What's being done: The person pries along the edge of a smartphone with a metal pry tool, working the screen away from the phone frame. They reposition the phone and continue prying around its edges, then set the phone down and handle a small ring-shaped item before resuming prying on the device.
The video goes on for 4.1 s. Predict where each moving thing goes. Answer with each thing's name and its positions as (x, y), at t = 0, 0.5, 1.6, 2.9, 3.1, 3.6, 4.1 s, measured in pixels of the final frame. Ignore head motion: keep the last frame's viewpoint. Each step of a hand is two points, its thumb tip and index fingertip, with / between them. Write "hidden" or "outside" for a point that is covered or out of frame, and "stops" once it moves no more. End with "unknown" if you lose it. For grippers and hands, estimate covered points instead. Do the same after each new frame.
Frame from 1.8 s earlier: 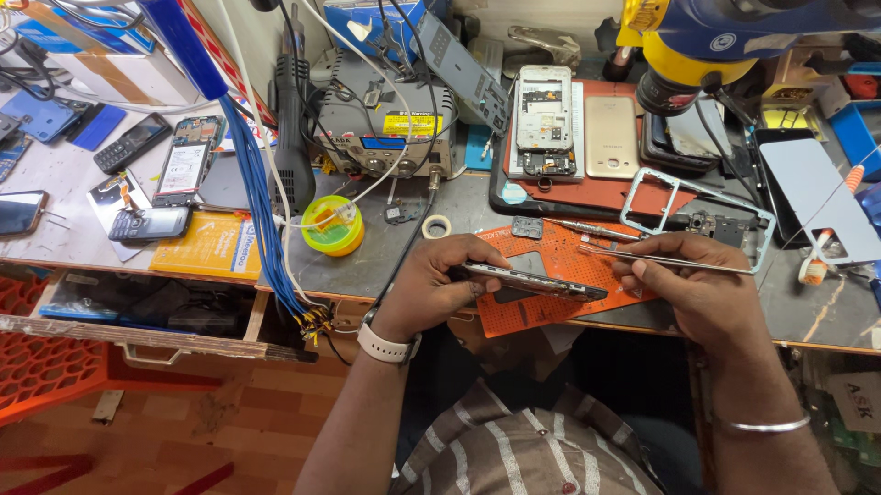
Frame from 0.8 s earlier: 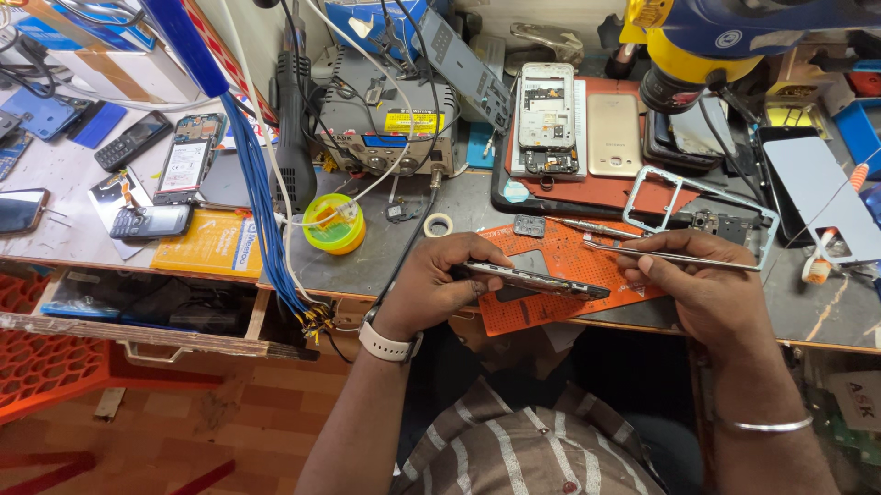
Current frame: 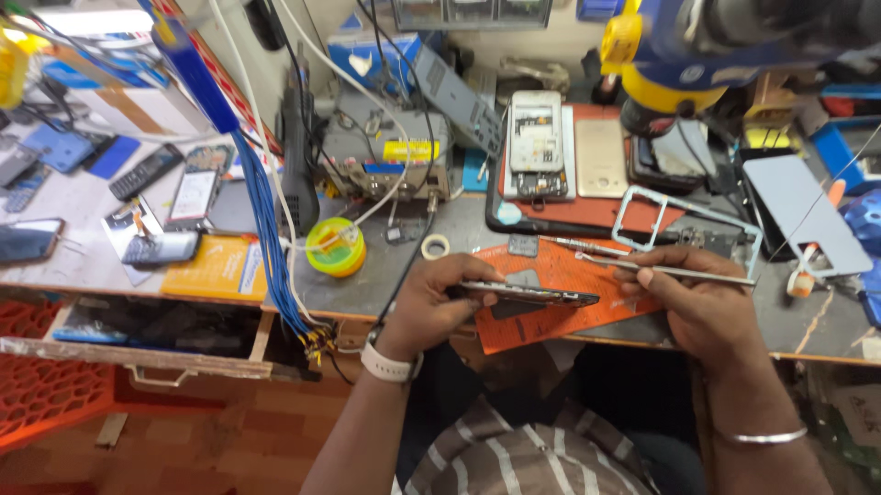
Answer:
opened smartphone body: (530, 293) (531, 274) (558, 264) stops
curved metal tweezers: (669, 271) (685, 272) (652, 319) (646, 319) (646, 319) (650, 313) (652, 308)
left hand: (487, 302)/(496, 283) (502, 295)/(497, 276) (535, 291)/(539, 261) (535, 290)/(538, 267) stops
right hand: (647, 272)/(637, 258) (661, 271)/(652, 252) (627, 318)/(630, 302) (619, 322)/(623, 304) (618, 321)/(622, 306) (624, 316)/(630, 299) (632, 312)/(634, 294)

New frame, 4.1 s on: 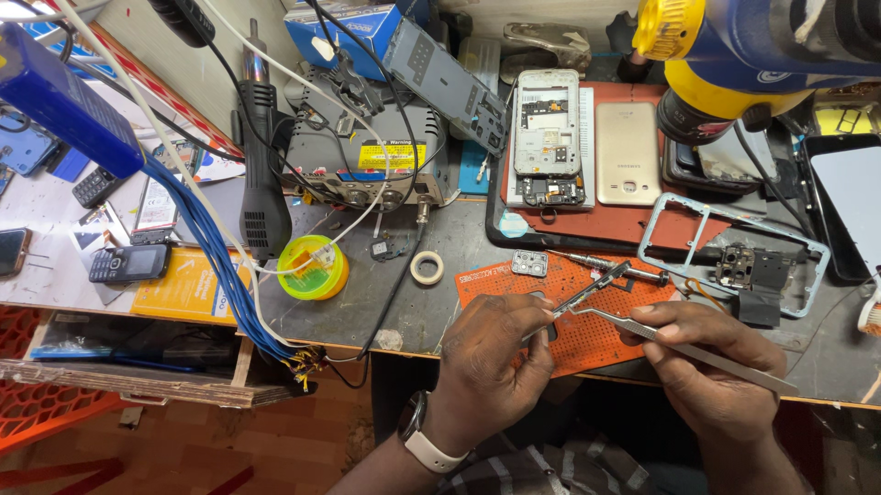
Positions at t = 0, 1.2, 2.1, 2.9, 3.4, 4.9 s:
curved metal tweezers: (686, 349) (690, 317) (687, 317) (702, 326) (707, 331) (698, 337)
left hand: (544, 334)/(549, 317) (539, 331)/(546, 317) (542, 340)/(564, 320) (544, 336)/(541, 325) (538, 334)/(527, 319) (543, 338)/(527, 328)
right hand: (660, 350)/(664, 332) (662, 326)/(669, 310) (653, 327)/(665, 302) (670, 336)/(676, 319) (669, 333)/(668, 317) (654, 334)/(652, 317)

